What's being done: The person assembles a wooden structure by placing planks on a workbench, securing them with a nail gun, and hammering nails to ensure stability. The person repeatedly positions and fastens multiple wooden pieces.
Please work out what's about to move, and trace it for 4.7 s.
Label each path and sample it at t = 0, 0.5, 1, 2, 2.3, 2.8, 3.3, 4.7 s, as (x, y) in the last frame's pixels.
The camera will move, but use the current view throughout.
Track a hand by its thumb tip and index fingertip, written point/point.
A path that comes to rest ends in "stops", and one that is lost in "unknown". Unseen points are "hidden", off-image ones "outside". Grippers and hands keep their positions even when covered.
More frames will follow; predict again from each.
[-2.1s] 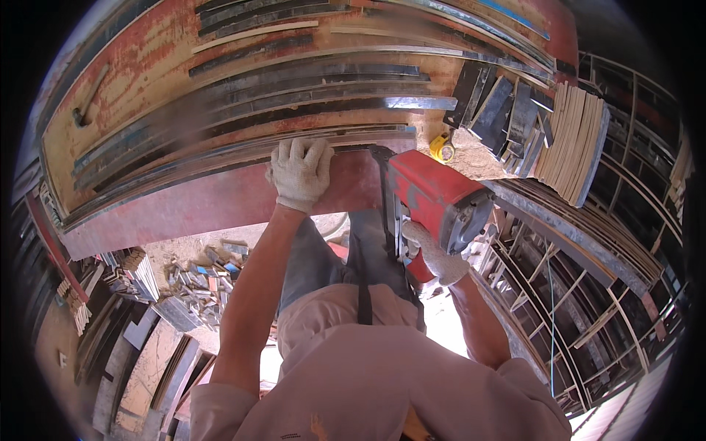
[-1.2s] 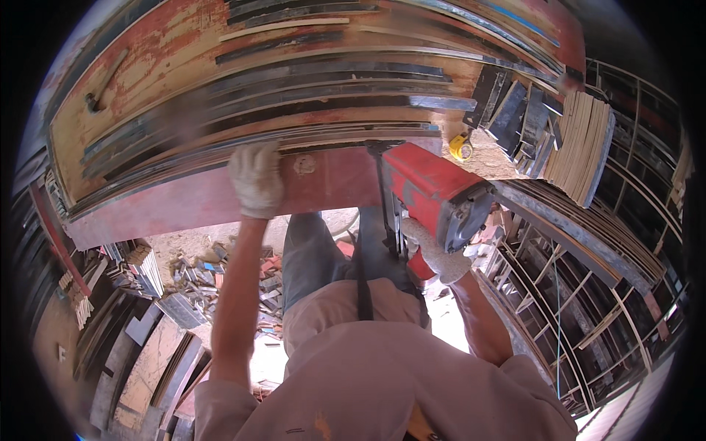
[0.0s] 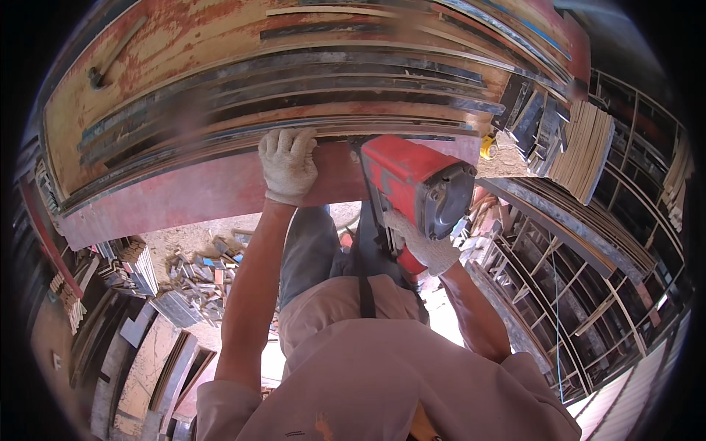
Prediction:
red pneumatic nail gun: (413, 185) (404, 186) (374, 188) (321, 193) (259, 205) (253, 203) (230, 207) (150, 219)
left hand: (312, 140)/(314, 131) (218, 157)/(219, 144) (219, 155)/(219, 145) (203, 160)/(202, 148) (149, 174)/(146, 165) (151, 175)/(149, 166) (152, 174)/(150, 166) (105, 190)/(104, 184)
right hand: (386, 218)/(388, 205) (371, 221)/(374, 215) (340, 222)/(346, 214) (293, 228)/(294, 237) (234, 234)/(237, 242) (232, 235)/(231, 246) (207, 242)/(212, 246) (145, 246)/(147, 249)

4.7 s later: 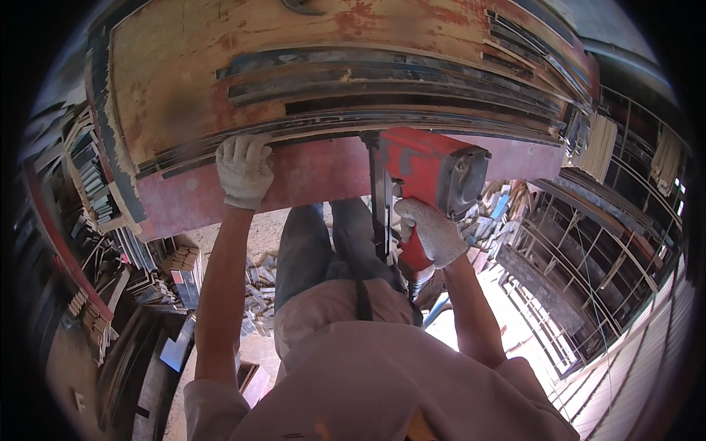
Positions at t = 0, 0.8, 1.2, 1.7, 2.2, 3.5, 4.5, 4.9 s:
red pneumatic nail gun: (426, 174) (352, 188) (329, 203) (263, 204) (206, 213) (167, 220) (453, 307) (515, 288)
left hand: (266, 145)/(268, 135) (277, 147)/(278, 134) (228, 157)/(229, 141) (197, 164)/(198, 153) (192, 165)/(189, 152) (177, 164)/(168, 150) (331, 141)/(322, 113) (453, 127)/(454, 102)
right hand: (403, 206)/(392, 211) (356, 212)/(354, 217) (342, 220)/(335, 224) (305, 219)/(300, 225) (266, 241)/(272, 230) (237, 244)/(242, 221) (418, 303)/(419, 299) (474, 291)/(473, 293)

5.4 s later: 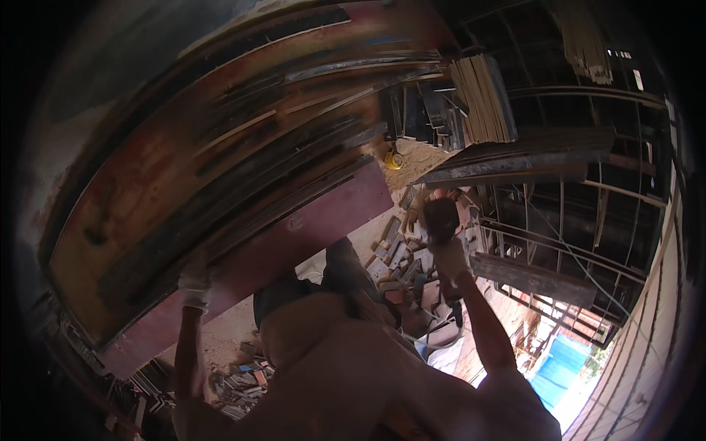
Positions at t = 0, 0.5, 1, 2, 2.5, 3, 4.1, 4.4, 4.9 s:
red pneumatic nail gun: (441, 223) (413, 101) (419, 124) stops
long reddish wooden plank: (254, 261) (246, 277) (243, 272) (226, 250) (218, 253) (239, 229) stops
claw hammer with wooden handle: (97, 229) (97, 229) (97, 229) (97, 229) (97, 229) (97, 229) (392, 233) (418, 215) (375, 216)
left hand: (213, 268)/(203, 249) (218, 292)/(217, 300) (225, 287)/(230, 290) (218, 271)/(199, 307) (202, 262)/(175, 274) (209, 267)/(183, 276) (295, 253)/(289, 216) (288, 247)/(286, 216) unknown
right hand: (428, 241)/(433, 245) (418, 114)/(431, 103) (377, 187)/(392, 191) (396, 152)/(409, 162) (367, 136)/(381, 143) (123, 194)/(108, 177) (393, 244)/(386, 241) (403, 232)/(401, 215) (375, 224)/(373, 208)

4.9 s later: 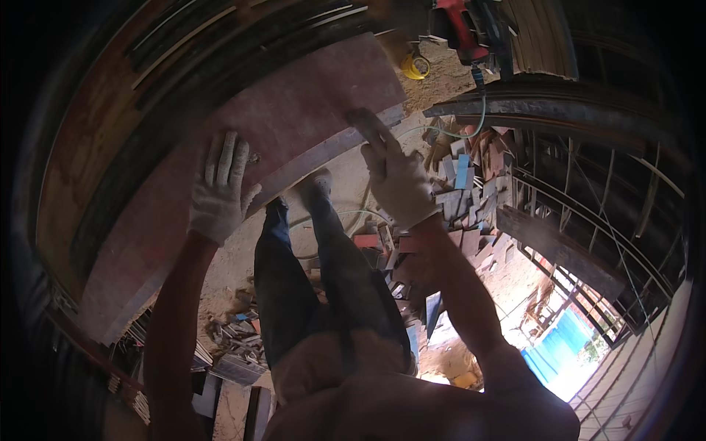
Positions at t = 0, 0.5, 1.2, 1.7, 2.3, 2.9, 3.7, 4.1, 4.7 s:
claw hammer with wooden handle: (375, 135) (436, 131) (286, 185) (295, 184) (242, 236) (221, 231) (171, 285) (180, 293) (142, 320)
right hand: (380, 150)/(378, 125) (404, 161)/(400, 155) (312, 198)/(309, 155) (321, 199)/(322, 171) (268, 226)/(268, 192) (257, 233)/(261, 205) (213, 276)/(209, 255) (213, 275)/(214, 248) (168, 302)/(173, 287)

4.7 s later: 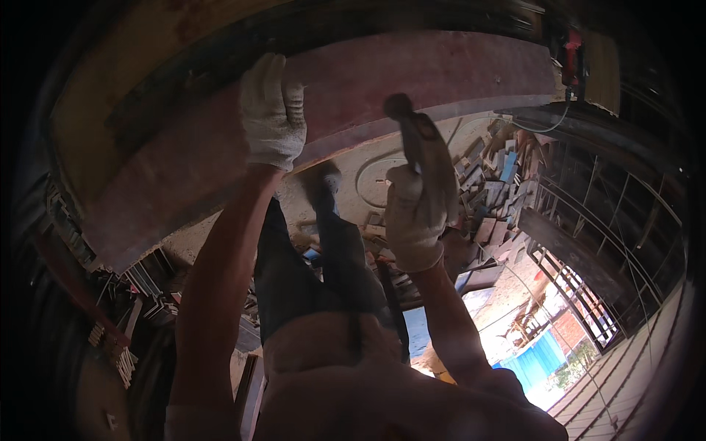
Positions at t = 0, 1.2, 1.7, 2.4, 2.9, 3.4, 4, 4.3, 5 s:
claw hammer with wooden handle: (421, 146) (379, 181) (333, 165) (261, 203) (250, 196) (284, 183) (202, 255) (209, 249) (196, 224)
left hand: (301, 79)/(282, 57) (172, 168)/(150, 142) (174, 163)/(153, 140) unknown
right hand: (376, 162)/(379, 149) (315, 193)/(327, 183) (317, 176)/(330, 174) (240, 228)/(249, 207) (236, 225)/(248, 199) (262, 203)/(275, 205) (187, 276)/(190, 262) (190, 275)/(192, 262) (188, 241)/(202, 234)

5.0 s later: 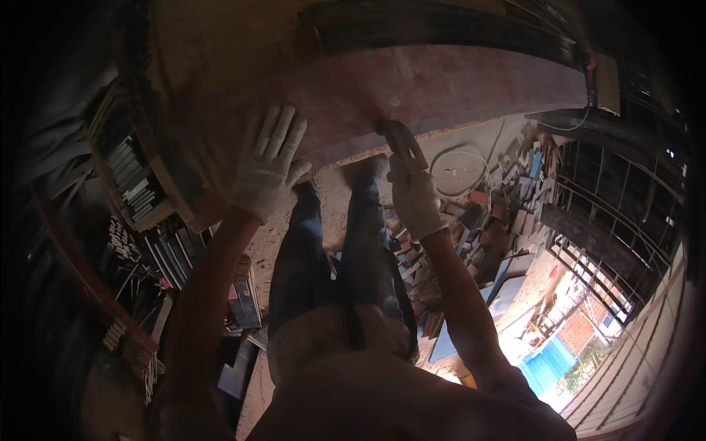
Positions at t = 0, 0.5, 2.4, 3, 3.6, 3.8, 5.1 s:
claw hammer with wooden handle: (403, 146) (374, 147) (506, 238) (543, 198) (589, 110) (586, 108) (569, 67)
left hand: (306, 168)/(299, 124) (270, 193)/(266, 161) (426, 144)/(423, 108) (454, 141)/(447, 112) (533, 126)/(532, 104) (542, 125)/(540, 104) (544, 133)/(535, 128)
right hand: (392, 161)/(393, 162) (365, 180)/(368, 160) (504, 242)/(490, 253) (546, 203)/(535, 216) (590, 119)/(586, 113) (589, 120)/(585, 105) (567, 72)/(569, 69)

